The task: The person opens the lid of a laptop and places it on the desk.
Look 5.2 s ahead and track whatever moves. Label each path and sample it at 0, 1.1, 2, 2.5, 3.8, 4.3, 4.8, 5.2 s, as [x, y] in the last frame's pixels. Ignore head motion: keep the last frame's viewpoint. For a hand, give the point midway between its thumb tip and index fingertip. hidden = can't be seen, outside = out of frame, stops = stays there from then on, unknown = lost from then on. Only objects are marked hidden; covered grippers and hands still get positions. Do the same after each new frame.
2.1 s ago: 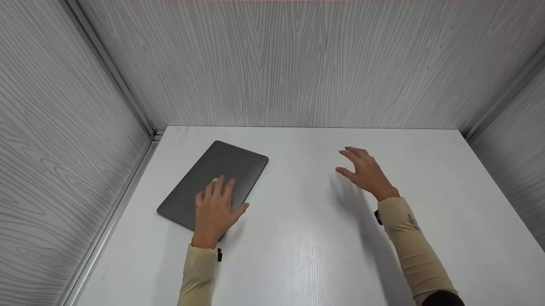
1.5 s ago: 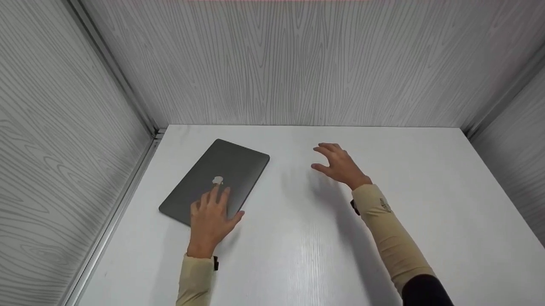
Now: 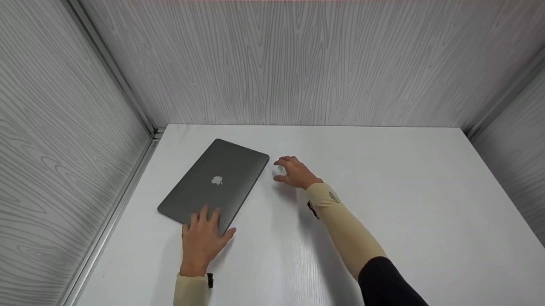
gray Apple laptop: [216, 182] [217, 182] [217, 181] [217, 181] [230, 180] [239, 178] [248, 176] [254, 176]
left hand: [224, 215] [217, 224] [214, 222] [215, 220] [219, 214] [227, 211] [234, 209] [237, 208]
right hand: [270, 168] [253, 169] [252, 165] [252, 166] [268, 173] [277, 174] [287, 175] [292, 177]

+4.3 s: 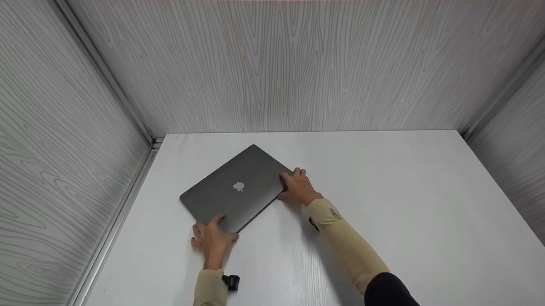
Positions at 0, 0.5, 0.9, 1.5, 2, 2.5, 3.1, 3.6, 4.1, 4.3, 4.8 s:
gray Apple laptop: [238, 187] [247, 185] [253, 184] [256, 186] [256, 186] [261, 186] [276, 183] [287, 183] [301, 182] [304, 182] [311, 183]
left hand: [227, 220] [234, 218] [237, 217] [239, 220] [238, 219] [241, 218] [252, 212] [260, 208] [270, 204] [273, 203] [277, 204]
right hand: [276, 181] [286, 182] [291, 184] [294, 188] [293, 188] [298, 189] [313, 191] [325, 193] [338, 195] [342, 197] [349, 203]

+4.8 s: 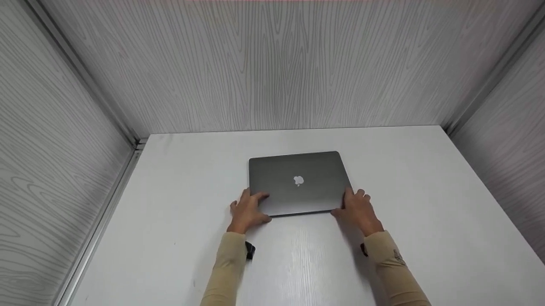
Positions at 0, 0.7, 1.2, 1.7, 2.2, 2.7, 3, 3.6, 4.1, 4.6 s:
left hand: [265, 203] [262, 202] [249, 219] [250, 224] [250, 223] [248, 223] [249, 224] [259, 232] stops
right hand: [337, 200] [338, 200] [321, 194] [309, 198] [308, 197] [306, 197] [306, 195] [307, 200] [312, 200] [332, 197]

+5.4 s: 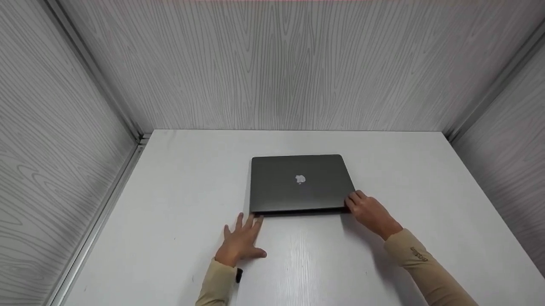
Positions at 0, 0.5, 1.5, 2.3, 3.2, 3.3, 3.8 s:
right hand: [346, 196] [347, 195] [349, 177] [348, 172] [349, 159] [349, 158] [349, 151]

